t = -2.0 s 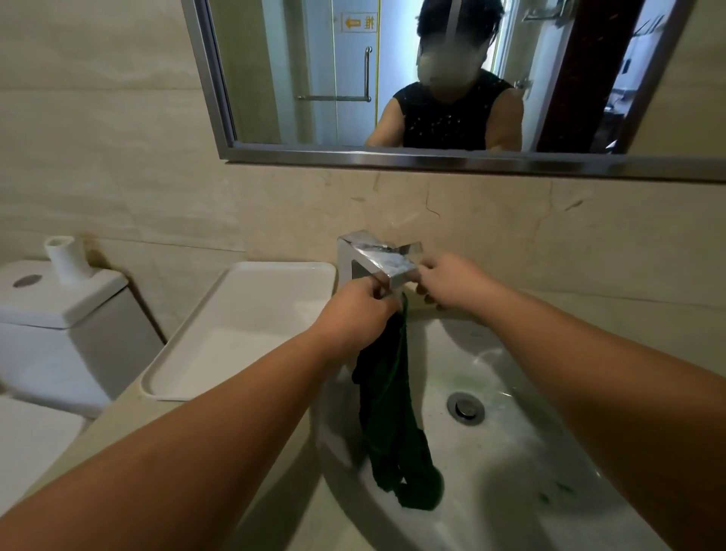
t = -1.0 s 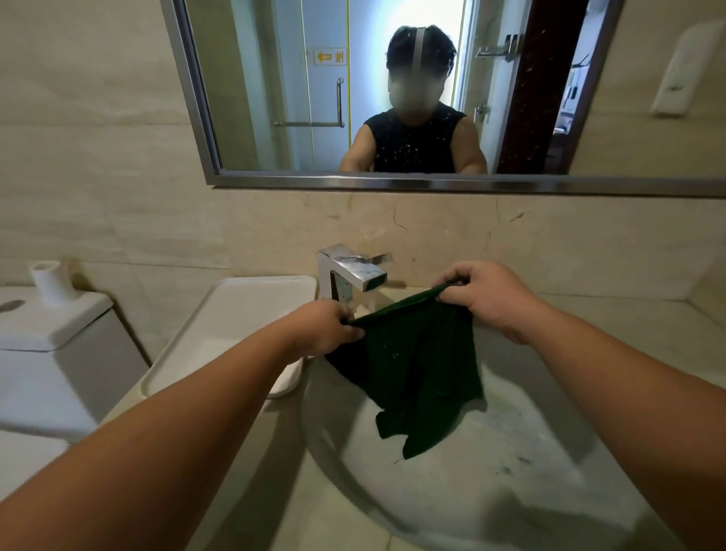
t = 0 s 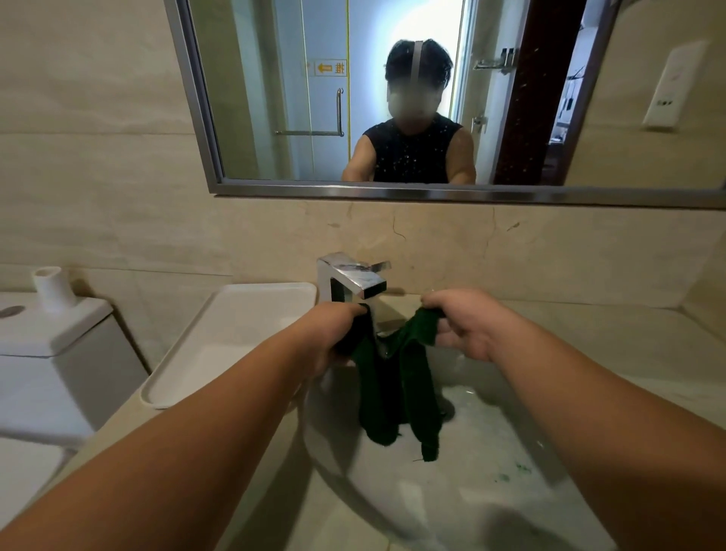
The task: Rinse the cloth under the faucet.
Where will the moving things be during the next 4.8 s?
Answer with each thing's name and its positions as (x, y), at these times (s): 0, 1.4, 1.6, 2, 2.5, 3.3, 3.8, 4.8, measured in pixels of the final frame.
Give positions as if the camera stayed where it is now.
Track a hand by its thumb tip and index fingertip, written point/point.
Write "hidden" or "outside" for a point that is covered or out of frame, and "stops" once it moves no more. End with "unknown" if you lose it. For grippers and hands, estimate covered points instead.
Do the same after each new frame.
dark green cloth: (397, 375) (372, 375) (369, 374) (376, 373) (361, 369) (358, 374) (354, 376) (432, 380)
left hand: (364, 311)/(368, 323) (344, 323)/(363, 322) (347, 324)/(368, 323) (351, 320)/(372, 315) (348, 320)/(365, 313) (353, 319)/(368, 313) (347, 317)/(364, 313) (409, 313)/(423, 318)
right hand: (426, 308)/(419, 309) (379, 349)/(372, 332) (376, 351)/(384, 352) (390, 331)/(395, 343) (379, 370)/(393, 365) (380, 352)/(377, 338) (368, 373)/(358, 358) (436, 318)/(439, 315)

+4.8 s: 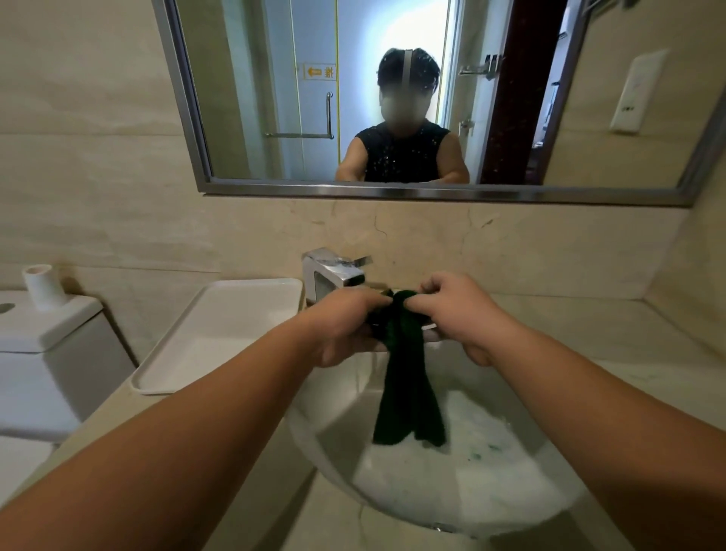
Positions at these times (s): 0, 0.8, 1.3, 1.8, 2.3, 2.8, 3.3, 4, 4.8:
dark green cloth: (406, 364) (430, 364) (473, 369) (450, 393) (495, 400) (417, 353) (416, 411) (394, 381) (349, 348)
left hand: (385, 302)/(398, 307) (437, 308)/(458, 333) (442, 334)/(463, 394) (499, 395)/(511, 390) (474, 400)/(485, 378) (433, 367)/(436, 371) (428, 396)/(418, 403) (383, 396)/(384, 373) (337, 330)/(342, 323)
right hand: (409, 306)/(412, 304) (445, 312)/(432, 310) (505, 339)/(499, 332) (489, 400)/(464, 340) (506, 441)/(515, 431) (478, 380)/(446, 312) (449, 390)/(453, 388) (406, 399)/(396, 371) (369, 332)/(369, 324)

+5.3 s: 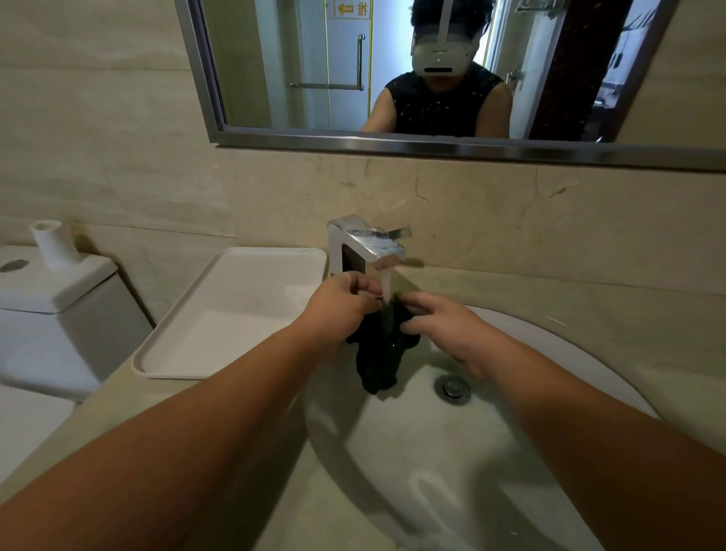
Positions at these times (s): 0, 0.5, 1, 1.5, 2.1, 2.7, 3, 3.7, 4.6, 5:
dark green cloth: (382, 344) (392, 355) (382, 357) (408, 373) (399, 366) (436, 345) (419, 362) (432, 353) (422, 353) (420, 337)
left hand: (377, 303)/(381, 295) (377, 321)/(384, 305) (379, 332)/(383, 318) (389, 325)/(379, 324) (402, 304)/(385, 315) (386, 345)/(383, 344) (380, 327)/(394, 306) (377, 315)/(377, 296) (408, 335)/(395, 325) (394, 337)/(391, 323)
right hand: (401, 332)/(393, 297) (399, 312)/(405, 313) (398, 333)/(390, 322) (405, 300)/(401, 300) (402, 307)/(411, 312) (475, 281)/(478, 276) (466, 286)/(485, 300) (432, 284)/(439, 296) (419, 286)/(417, 283) (447, 261)/(445, 260)

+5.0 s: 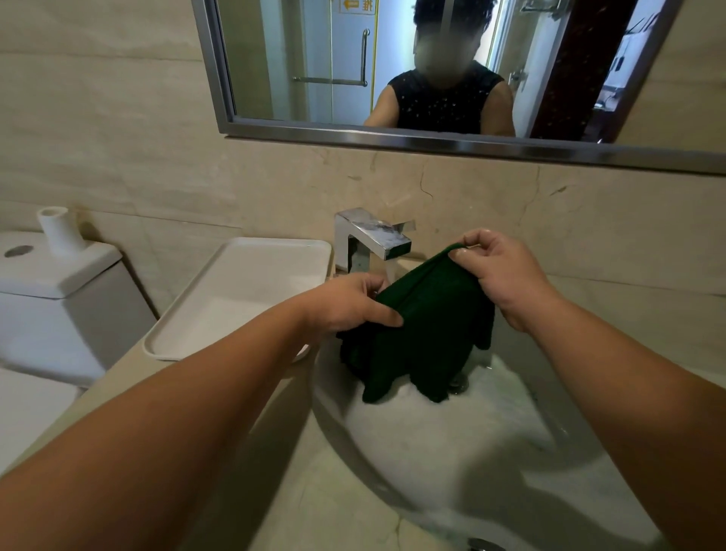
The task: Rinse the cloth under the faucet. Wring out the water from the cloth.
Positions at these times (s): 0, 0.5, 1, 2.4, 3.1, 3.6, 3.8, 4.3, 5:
dark green cloth: (423, 326) (426, 331) (446, 323) (395, 352) (405, 328) (464, 347) (492, 347) (535, 337) (517, 398)
left hand: (398, 326)/(395, 312) (399, 305)/(387, 311) (394, 304)/(386, 296) (386, 319)/(401, 305) (405, 288)/(410, 279) (485, 290)/(479, 278) (511, 334)/(493, 286) (502, 348)/(493, 378) (574, 404)/(589, 396)
right hand: (451, 254)/(449, 252) (469, 254)/(479, 278) (500, 253)/(508, 279) (418, 300)/(414, 309) (427, 255)/(410, 230) (468, 295)/(458, 290) (505, 281)/(488, 277) (601, 279)/(588, 278) (550, 378)/(522, 319)

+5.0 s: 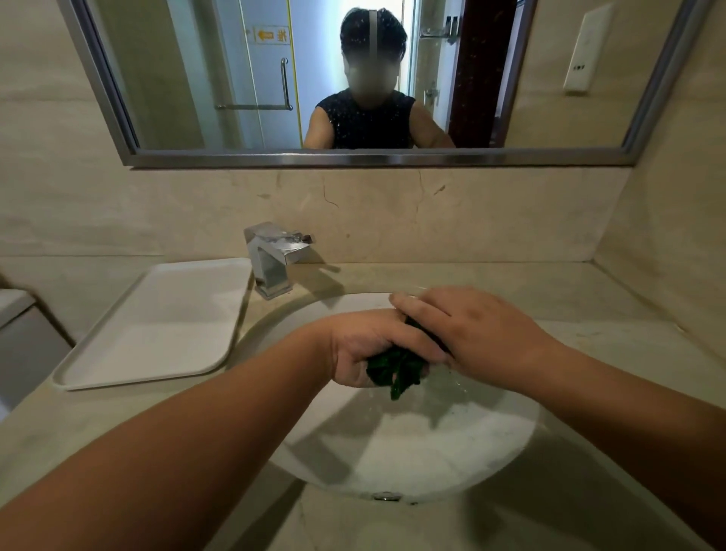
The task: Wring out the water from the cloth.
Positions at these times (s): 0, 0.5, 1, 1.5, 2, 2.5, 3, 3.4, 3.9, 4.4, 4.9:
dark green cloth: (399, 364) (441, 357) (380, 304) (425, 346) (416, 333) (356, 298) (381, 342) (385, 348) (357, 306) (331, 352) (360, 360)
left hand: (438, 359)/(448, 350) (409, 357)/(424, 331) (390, 318)/(401, 323) (410, 353)/(400, 358) (380, 330)/(401, 307) (363, 312)/(369, 315) (372, 366)/(364, 366) (370, 341)/(373, 322) (356, 332)/(343, 329) (367, 363)/(355, 380) (363, 356)/(346, 361)
right hand: (429, 344)/(398, 297) (429, 373)/(433, 372) (427, 331)/(399, 258) (435, 355)/(447, 360) (399, 345)/(393, 336) (409, 325)/(375, 261) (392, 337)/(367, 304) (392, 374)/(396, 362) (383, 348)/(371, 284) (362, 322)/(319, 304) (384, 323)/(378, 326)

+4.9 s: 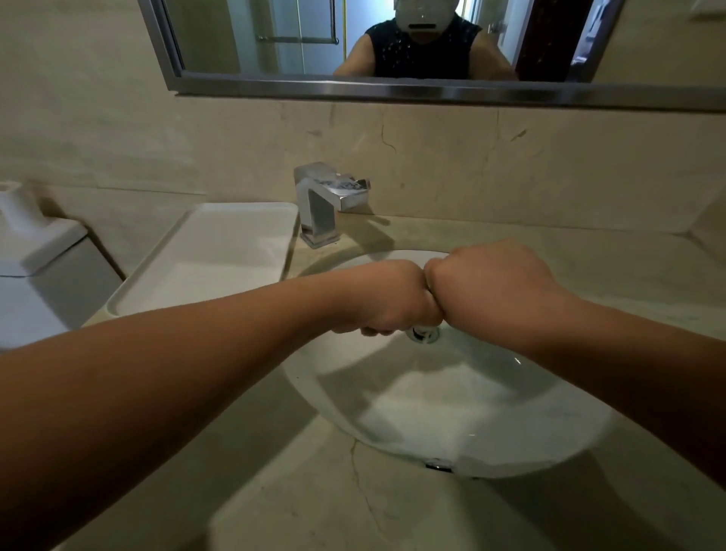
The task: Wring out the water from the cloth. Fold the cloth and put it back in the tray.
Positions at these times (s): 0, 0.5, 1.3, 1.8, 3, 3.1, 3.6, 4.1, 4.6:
dark green cloth: (424, 321) (438, 329) (352, 360) (278, 403) (216, 325) (211, 334) (177, 242) (172, 299) (119, 291)
left hand: (423, 318)/(405, 321) (420, 314)/(420, 312) (354, 408)/(346, 349) (280, 394)/(284, 344) (118, 245)/(106, 257) (143, 259)/(131, 271) (34, 120)/(22, 146) (153, 208)/(166, 180) (26, 105)/(45, 111)
right hand: (449, 283)/(442, 287) (449, 334)/(459, 340) (362, 364)/(361, 343) (280, 338)/(273, 344) (286, 159)/(276, 177) (266, 175)/(257, 191) (296, 103)/(283, 119) (131, 155)/(157, 148) (221, 316)/(209, 312)

